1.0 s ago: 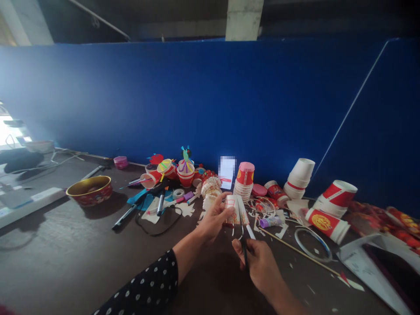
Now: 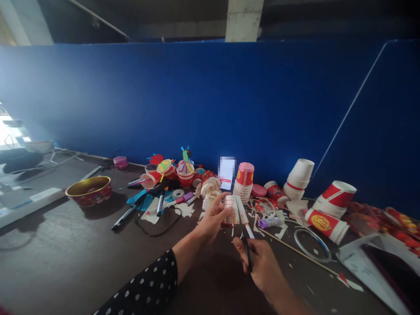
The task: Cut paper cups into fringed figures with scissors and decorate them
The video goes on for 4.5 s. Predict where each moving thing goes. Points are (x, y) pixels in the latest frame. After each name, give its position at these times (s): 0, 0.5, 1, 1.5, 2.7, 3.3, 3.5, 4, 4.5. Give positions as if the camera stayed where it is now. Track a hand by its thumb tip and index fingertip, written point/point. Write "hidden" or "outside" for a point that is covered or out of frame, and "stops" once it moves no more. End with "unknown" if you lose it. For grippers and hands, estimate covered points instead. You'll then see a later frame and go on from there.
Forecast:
white paper cup with red print: (234, 210) (228, 204) (230, 206) (232, 207) (231, 206) (235, 211) stops
black-handled scissors: (243, 234) (241, 247) (239, 248) (240, 246) (242, 244) (242, 240) stops
left hand: (233, 207)/(230, 193) (225, 198)/(222, 187) (228, 201)/(224, 189) (231, 203)/(227, 192) (230, 202)/(227, 192) (235, 207)/(232, 196) stops
right hand: (234, 237)/(246, 265) (230, 243)/(241, 266) (229, 246)/(238, 263) (230, 245)/(237, 264) (231, 242)/(241, 264) stops

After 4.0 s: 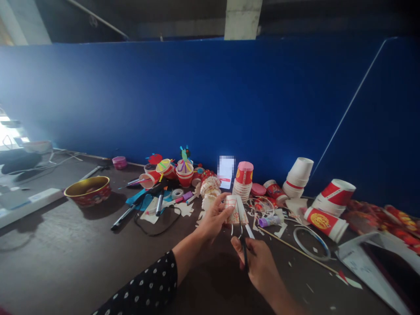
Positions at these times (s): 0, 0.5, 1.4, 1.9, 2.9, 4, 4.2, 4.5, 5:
white paper cup with red print: (234, 210) (234, 210) (234, 209) (229, 209) stops
black-handled scissors: (243, 236) (243, 236) (244, 234) (242, 237) (238, 247) stops
left hand: (234, 205)/(231, 195) (234, 206)/(231, 194) (227, 201)/(233, 201) (224, 200)/(231, 200) (222, 198)/(225, 191) (224, 198)/(226, 190) (224, 198)/(225, 190) stops
right hand: (232, 239)/(244, 262) (232, 239)/(243, 263) (234, 237)/(243, 263) (231, 241)/(238, 263) (228, 247)/(234, 262) (227, 245)/(240, 265) (227, 244)/(240, 265) (227, 244)/(239, 268) (227, 245)/(237, 266)

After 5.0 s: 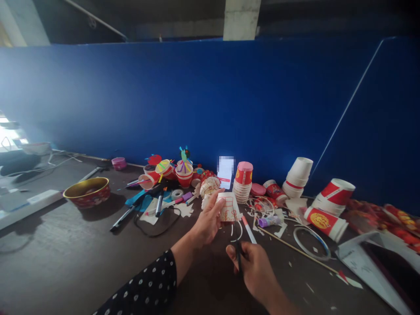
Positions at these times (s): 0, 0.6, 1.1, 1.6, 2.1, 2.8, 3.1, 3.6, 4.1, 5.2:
black-handled scissors: (238, 247) (240, 243) (240, 241) (241, 240) (241, 241) (242, 238) (242, 237) (241, 240) (237, 247) (239, 246)

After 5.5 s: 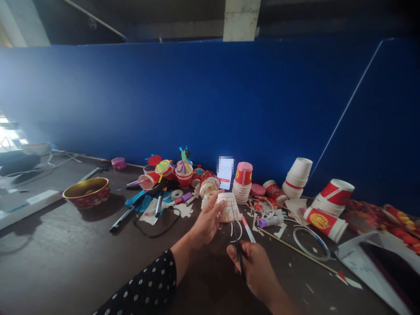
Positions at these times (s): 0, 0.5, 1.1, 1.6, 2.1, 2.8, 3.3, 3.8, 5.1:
left hand: (225, 201)/(224, 189) (224, 200)/(223, 188) (224, 199)/(222, 188) (226, 201)/(225, 191) (229, 205)/(228, 192) (229, 204)/(228, 192) (229, 204)/(228, 191) (230, 204)/(229, 192) (225, 201)/(228, 198)

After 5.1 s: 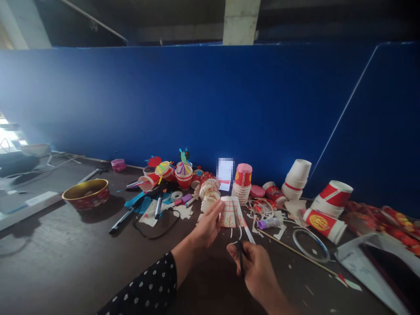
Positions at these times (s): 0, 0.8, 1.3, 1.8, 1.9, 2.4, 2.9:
white paper cup with red print: (230, 212) (227, 212) (223, 206) (224, 209) stops
left hand: (224, 203)/(228, 199) (223, 202)/(229, 201) (217, 196)/(222, 196) (222, 200)/(224, 194) stops
right hand: (228, 244)/(238, 265) (230, 244)/(235, 267) (225, 252)/(233, 272) stops

